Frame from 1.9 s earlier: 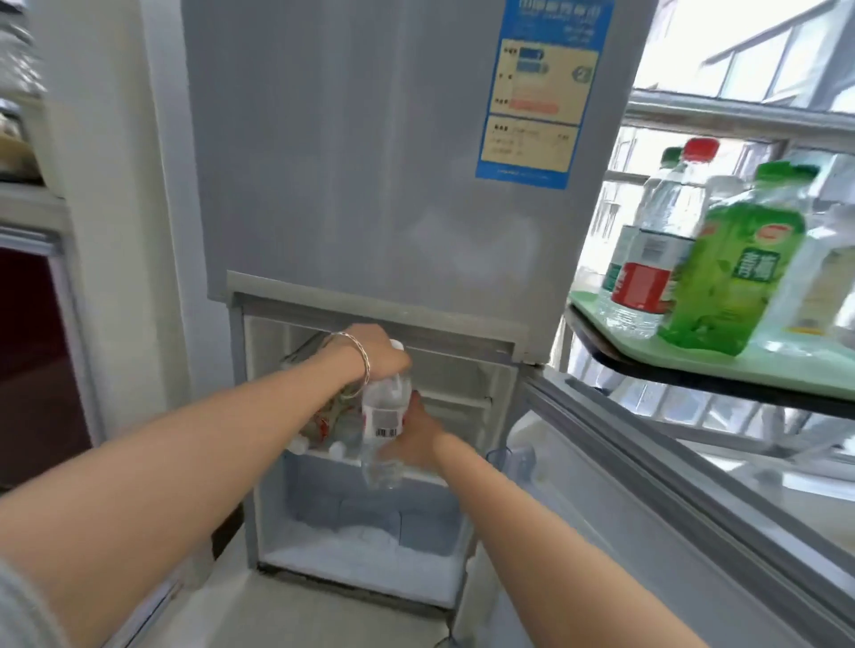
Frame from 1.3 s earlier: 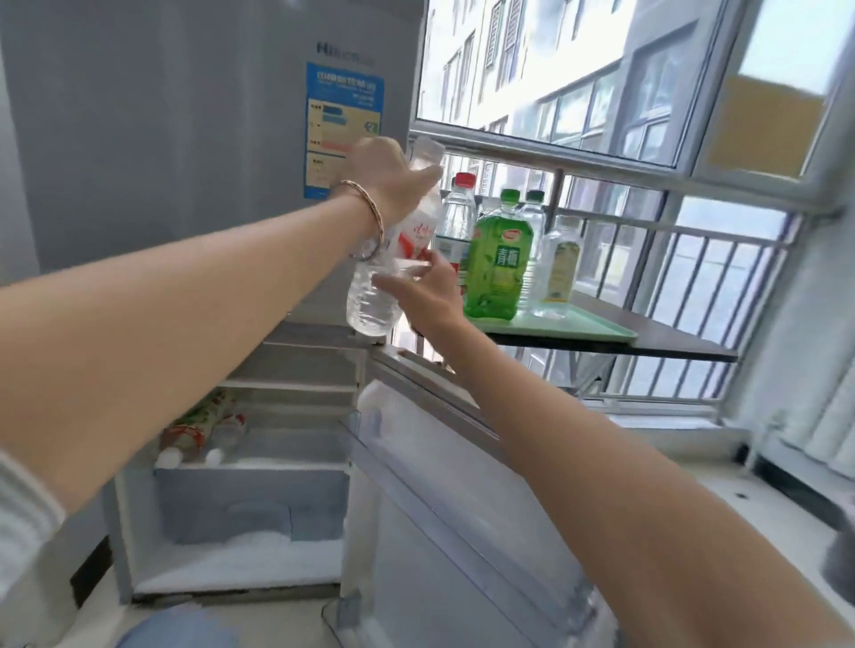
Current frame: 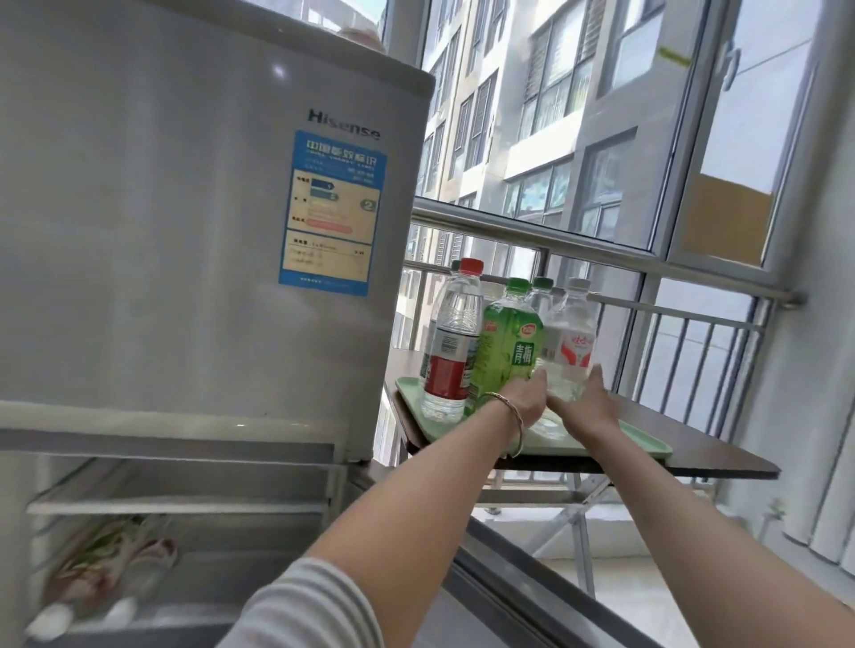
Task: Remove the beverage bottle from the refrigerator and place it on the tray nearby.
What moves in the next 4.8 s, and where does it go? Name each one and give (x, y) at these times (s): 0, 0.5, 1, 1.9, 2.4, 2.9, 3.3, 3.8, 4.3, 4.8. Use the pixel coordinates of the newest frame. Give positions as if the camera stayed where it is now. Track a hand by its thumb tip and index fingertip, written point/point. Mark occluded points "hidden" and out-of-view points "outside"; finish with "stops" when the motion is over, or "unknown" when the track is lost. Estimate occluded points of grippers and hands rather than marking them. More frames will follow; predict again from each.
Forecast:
clear water bottle with red and white label: (142, 577) (142, 577) (142, 577) (135, 573) (122, 567) (218, 486) (400, 322) (472, 345) stops
left hand: (540, 372)/(528, 392) (412, 349)/(408, 371) (158, 512)/(149, 552) (151, 586)/(138, 609) (113, 522)/(95, 551) (271, 375)/(214, 398) (357, 281)/(362, 322) (460, 335)/(469, 362) (339, 370)/(351, 383) (113, 524)/(107, 546)
right hand: (541, 397)/(582, 366) (410, 369)/(415, 358) (107, 564)/(134, 540) (166, 613)/(180, 582) (134, 611)/(153, 569) (169, 516)/(247, 464) (372, 343)/(427, 328) (464, 361)/(469, 350) (373, 398)/(376, 368) (114, 583)/(134, 541)

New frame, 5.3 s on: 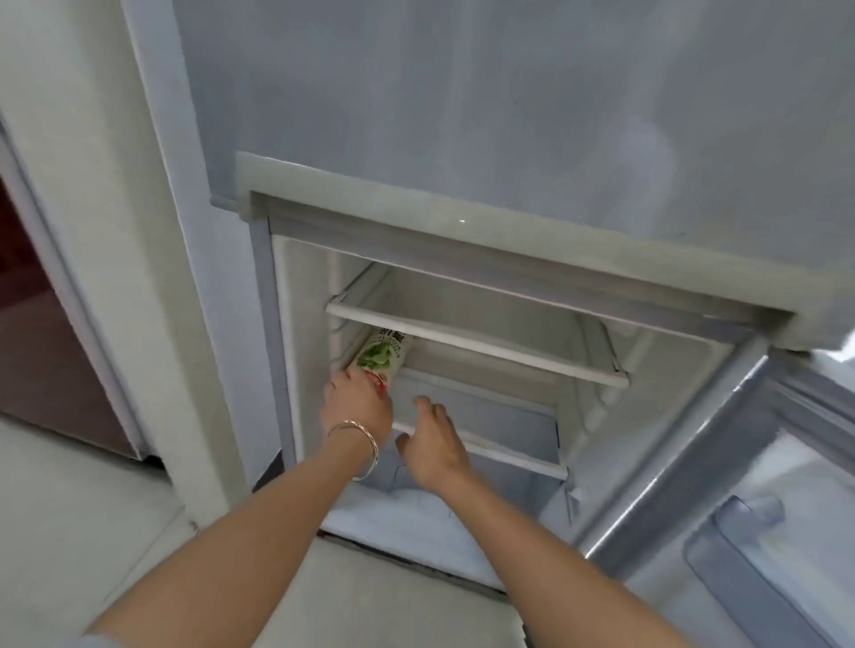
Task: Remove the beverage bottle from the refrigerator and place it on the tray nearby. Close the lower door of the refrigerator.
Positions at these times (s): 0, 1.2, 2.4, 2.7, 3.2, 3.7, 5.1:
green grape tea bottle with white cap: (379, 358) (402, 383) hidden outside outside stops
gray lower refrigerator door: (755, 534) (755, 534) (755, 534) (755, 534) (755, 534) (775, 619) (499, 521)
left hand: (383, 391)/(356, 383) (412, 301)/(373, 332) unknown
right hand: (405, 436)/(416, 402) (394, 472)/(411, 417) unknown

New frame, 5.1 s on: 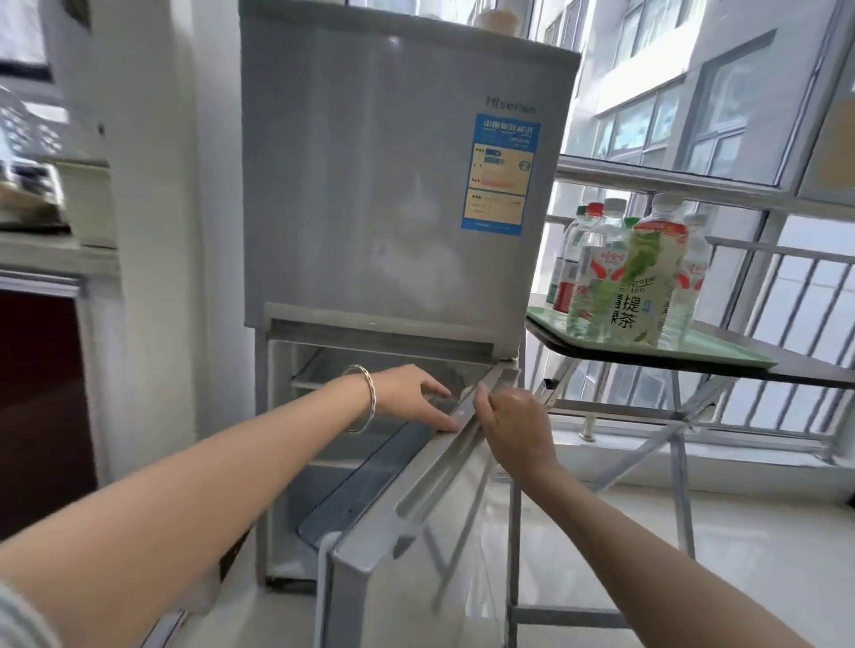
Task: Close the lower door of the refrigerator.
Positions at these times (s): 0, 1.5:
gray lower refrigerator door: (421, 534) (370, 462)
left hand: (462, 427)/(453, 395) (354, 402)/(333, 339)
right hand: (483, 386)/(492, 431) (354, 403)/(381, 340)

